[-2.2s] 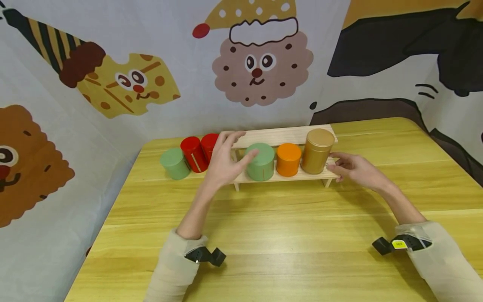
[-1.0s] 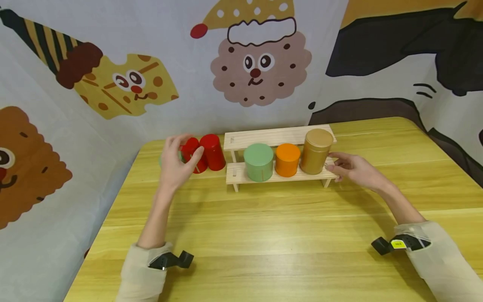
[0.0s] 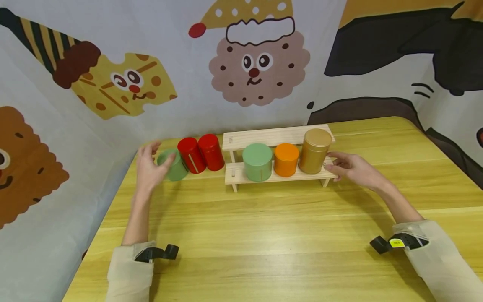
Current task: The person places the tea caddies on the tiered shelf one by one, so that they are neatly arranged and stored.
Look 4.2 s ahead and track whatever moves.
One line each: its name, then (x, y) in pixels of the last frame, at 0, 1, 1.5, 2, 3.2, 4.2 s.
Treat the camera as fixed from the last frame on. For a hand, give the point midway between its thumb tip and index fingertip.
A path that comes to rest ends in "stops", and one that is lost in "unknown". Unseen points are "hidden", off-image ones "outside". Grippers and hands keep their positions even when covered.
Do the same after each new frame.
green tea caddy: (174, 165) (173, 164) (168, 162) (161, 153) (181, 136) (222, 126)
left hand: (168, 148) (171, 158) (166, 154) (158, 146) (178, 128) (221, 118)

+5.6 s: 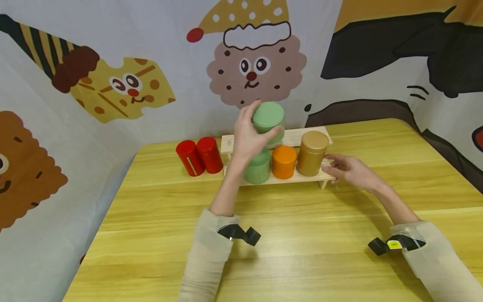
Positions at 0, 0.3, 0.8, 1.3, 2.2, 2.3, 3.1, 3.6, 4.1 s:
green tea caddy: (269, 123) (279, 123) (289, 123) (300, 121) (311, 121) stops
left hand: (272, 113) (283, 114) (293, 113) (304, 111) (314, 112) (315, 112) (302, 108) (282, 111) (259, 116)

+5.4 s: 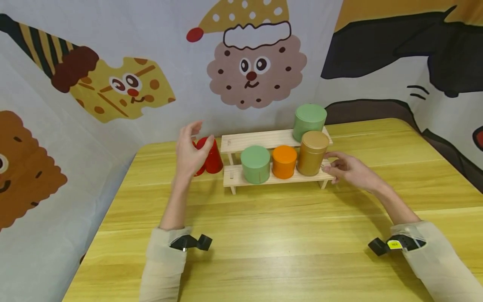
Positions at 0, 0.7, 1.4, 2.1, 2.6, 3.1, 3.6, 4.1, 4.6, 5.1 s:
larger red tea caddy: (196, 164) (196, 164) (189, 158) (189, 158) (182, 152) (179, 142) (186, 135) (209, 130) (228, 129) (242, 127)
left hand: (208, 129) (191, 139) (186, 149) (188, 150) (181, 144) (178, 133) (186, 126) (210, 121) (229, 119) (243, 117)

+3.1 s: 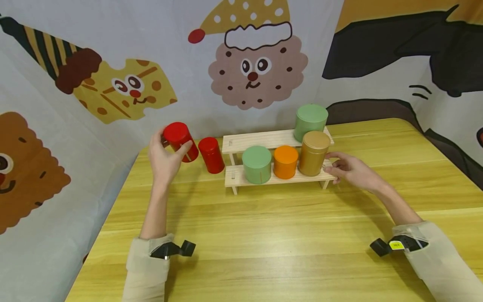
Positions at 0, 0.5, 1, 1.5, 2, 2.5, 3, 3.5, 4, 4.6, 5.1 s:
larger red tea caddy: (180, 142) (188, 135) (210, 130) (229, 129) (243, 127) (258, 123) (274, 122) (281, 121) stops
left hand: (179, 134) (188, 126) (211, 122) (230, 120) (244, 117) (260, 113) (277, 111) (284, 110) (285, 108) (274, 112) (256, 119)

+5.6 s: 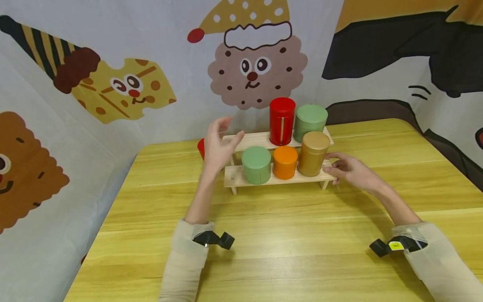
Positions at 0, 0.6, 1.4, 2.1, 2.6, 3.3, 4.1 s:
smaller red tea caddy: (202, 148) (202, 148) (202, 148) (211, 155) (208, 151) (198, 138) (211, 124)
left hand: (238, 125) (220, 132) (209, 142) (210, 144) (207, 141) (202, 126) (216, 113)

